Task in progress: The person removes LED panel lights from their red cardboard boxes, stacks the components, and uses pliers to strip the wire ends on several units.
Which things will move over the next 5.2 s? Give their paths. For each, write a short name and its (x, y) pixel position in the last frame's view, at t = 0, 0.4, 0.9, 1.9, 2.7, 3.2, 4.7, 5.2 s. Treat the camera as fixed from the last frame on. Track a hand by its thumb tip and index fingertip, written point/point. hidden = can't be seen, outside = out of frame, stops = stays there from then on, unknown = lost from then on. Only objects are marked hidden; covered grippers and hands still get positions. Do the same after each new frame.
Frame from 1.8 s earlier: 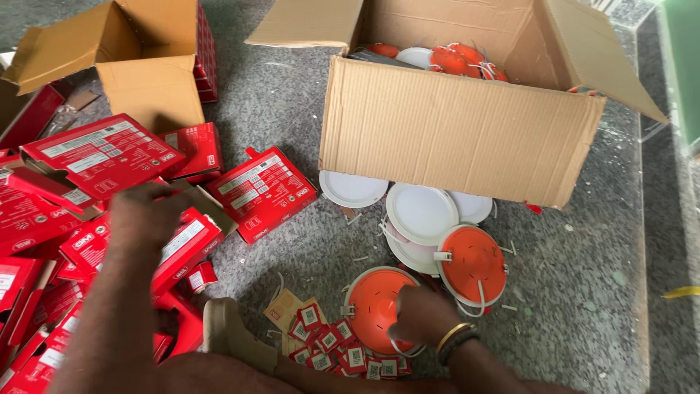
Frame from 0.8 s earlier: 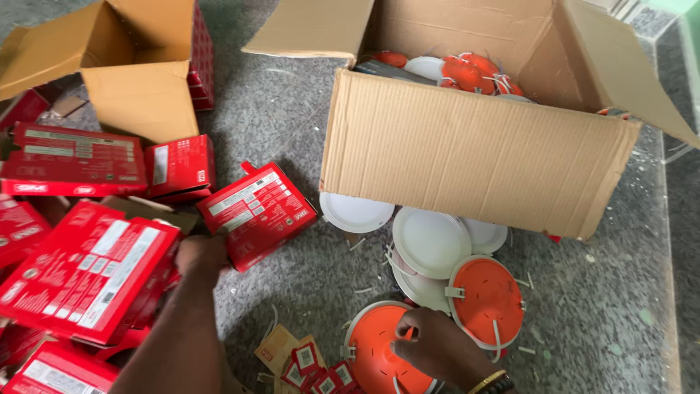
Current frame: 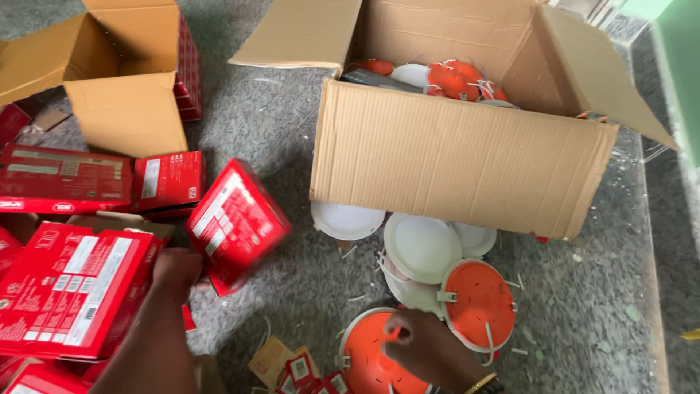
red GM light box: (236, 227) (362, 252) (412, 259) (405, 297) (422, 297) (389, 341) (359, 300) (340, 279)
small red QR code tab: hidden hidden hidden (430, 348) hidden hidden hidden (406, 347)
left hand: (210, 243)/(213, 250) (292, 247)/(295, 239) (371, 259)/(363, 269) (391, 299)/(397, 294) (385, 285)/(405, 238) (373, 289)/(391, 259) (412, 369)/(415, 303) (387, 327)/(392, 324)
right hand: (386, 343)/(392, 328) (411, 269)/(398, 249) (486, 248)/(455, 257) (422, 284)/(411, 251) (426, 300)/(419, 296) (426, 358)/(397, 334) (438, 298)/(425, 294) (413, 333)/(410, 324)

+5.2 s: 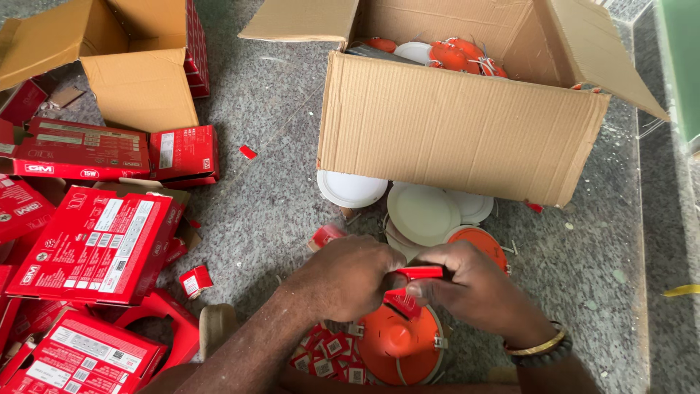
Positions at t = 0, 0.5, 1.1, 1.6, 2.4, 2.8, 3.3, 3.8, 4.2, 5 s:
red GM light box: (341, 250) (340, 268) (330, 240) (325, 209) stops
small red QR code tab: (402, 302) (401, 298) (429, 267) (411, 291) (403, 268) (399, 258) (399, 278) (358, 317) (347, 331) (347, 331)
left hand: (385, 285)/(389, 284) (395, 270)/(403, 264) (339, 162)/(327, 170) (420, 272)/(410, 277) (356, 209)/(365, 226) (401, 237)/(403, 243) (410, 263)/(409, 268) (351, 305)/(348, 314) (330, 276)/(328, 269) (305, 219)/(257, 204)
right hand: (409, 289)/(406, 283) (413, 262)/(414, 262) (439, 265)/(432, 258) (409, 285)/(415, 296) (403, 273)/(415, 281) (410, 265)/(406, 268) (429, 253)/(425, 255) (402, 338)/(394, 306) (400, 362)/(386, 302) (388, 336)/(381, 306)

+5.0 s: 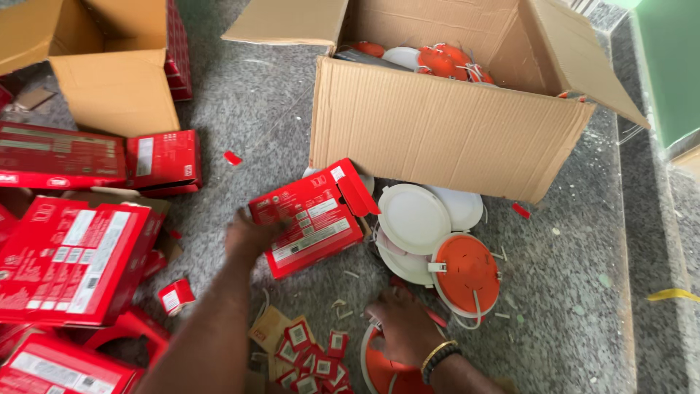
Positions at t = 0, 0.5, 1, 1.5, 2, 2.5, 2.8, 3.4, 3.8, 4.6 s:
red GM light box: (312, 218) (323, 221) (367, 188) (391, 205) (359, 192) (35, 138) (97, 144) stops
round orange and white LED light: (399, 359) (399, 359) (399, 359) (399, 359) (399, 359) (399, 359) (399, 359) (399, 359) (412, 352) (378, 342)
left hand: (289, 224)/(238, 209) (285, 205)/(268, 209) (303, 118)/(307, 107) (349, 190)/(338, 170) (304, 176)/(292, 159) outside (210, 161)/(214, 160) (352, 315)/(349, 300) (354, 307)/(356, 294) (384, 249)/(391, 227)
right hand: (376, 344)/(369, 313) (343, 272)/(342, 224) (388, 207)/(390, 191) (430, 202)/(423, 187) (465, 219)/(466, 182) (407, 367)/(395, 299) (417, 369)/(402, 300) (402, 324)/(394, 308) (397, 354)/(391, 352) (386, 269)/(384, 267)

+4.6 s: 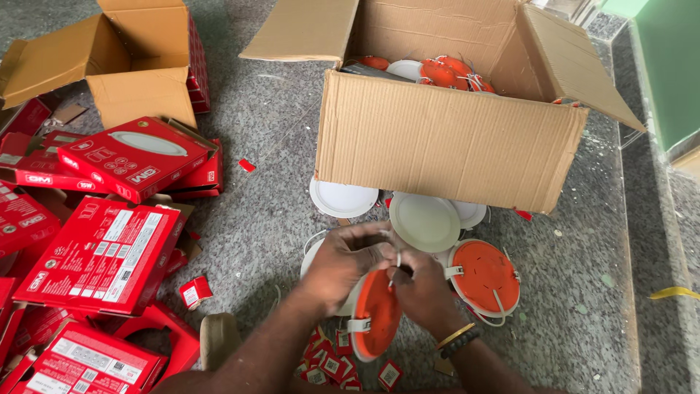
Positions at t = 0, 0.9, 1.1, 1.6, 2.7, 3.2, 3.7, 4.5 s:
round orange and white LED light: (375, 313) (286, 278) (295, 279) (306, 275) (315, 273) (318, 273) (322, 267) (311, 258)
red-handled pliers: hidden (412, 282) (406, 272) (405, 293) (387, 253) (388, 254) (402, 252) (399, 254)
left hand: (387, 247)/(393, 227) (334, 221)/(341, 221) (333, 224)/(340, 222) (341, 229)/(352, 222) (349, 227)/(351, 218) (348, 229)/(353, 221) (365, 230)/(368, 236) (371, 234)/(374, 242)
right hand: (391, 268)/(389, 266) (421, 301)/(427, 301) (420, 300)/(418, 273) (420, 309)/(419, 284) (413, 302)/(400, 264) (415, 301)/(404, 268) (422, 299)/(417, 295) (416, 309)/(394, 283)

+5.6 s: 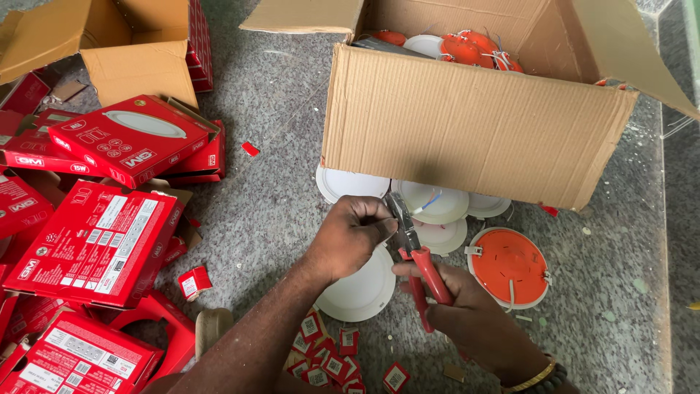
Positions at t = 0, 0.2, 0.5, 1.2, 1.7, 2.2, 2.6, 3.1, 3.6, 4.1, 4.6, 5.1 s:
round orange and white LED light: hidden hidden (310, 272) (290, 296) (335, 299) (338, 293) (334, 284) (336, 289) (335, 278) (331, 272) (341, 280) (349, 297)
red-handled pliers: (416, 254) (417, 262) (418, 262) (556, 208) (430, 217) (436, 234) (410, 267) (408, 263) (435, 249) (417, 260) (416, 258) (455, 237)
left hand: (393, 226)/(390, 235) (400, 244)/(392, 244) (407, 250)/(386, 253) (391, 265)/(369, 260) (395, 268)/(395, 280) (382, 238)/(378, 243) (379, 236)/(381, 240) (397, 248)/(381, 245) (377, 219)/(383, 232) (387, 235)/(386, 243) (411, 260)/(363, 248) (404, 233)/(369, 240)
right hand: (427, 310)/(402, 272) (428, 316)/(416, 305) (443, 319)/(414, 300) (519, 239)/(518, 219) (414, 251)/(404, 248) (422, 269)/(415, 265) (427, 319)/(403, 290) (411, 315)/(399, 295) (440, 299)/(424, 273) (432, 314)/(409, 286) (419, 310)/(404, 291) (438, 277)/(428, 258)

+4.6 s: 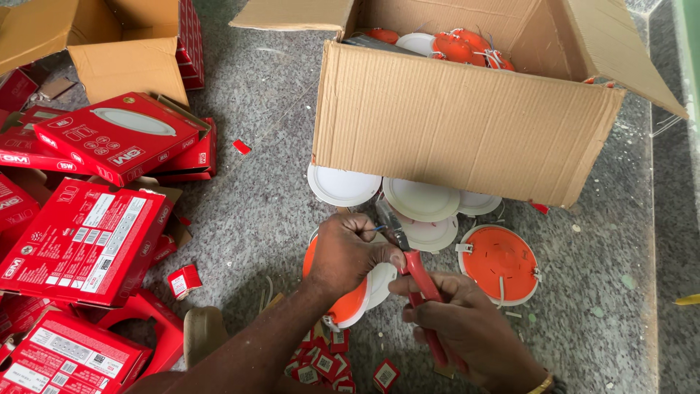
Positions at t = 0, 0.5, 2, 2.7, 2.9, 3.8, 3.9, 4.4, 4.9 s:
round orange and white LED light: (335, 280) (342, 297) (429, 36) stops
round orange and white LED light: (370, 277) (370, 277) (332, 272) (307, 266) (312, 273) (314, 271) (315, 273) (338, 276) hidden
red-handled pliers: (409, 258) (448, 237) (420, 254) (397, 260) (396, 258) (396, 259) (395, 259) (408, 256) (401, 265)
left hand: (405, 260)/(356, 249) (397, 234)/(362, 241) (355, 221)/(349, 226) (353, 221)/(356, 214) (354, 224)/(358, 218) (353, 227)/(358, 220) (353, 227)/(358, 220) (362, 227)/(363, 229) (366, 239)/(370, 243)
right hand: (412, 310)/(398, 291) (431, 278)/(421, 258) (434, 299)/(429, 294) (421, 306)/(413, 286) (419, 306)/(410, 269) (426, 306)/(416, 282) (425, 307)/(419, 293) (423, 304)/(416, 301) (423, 323)/(390, 285)

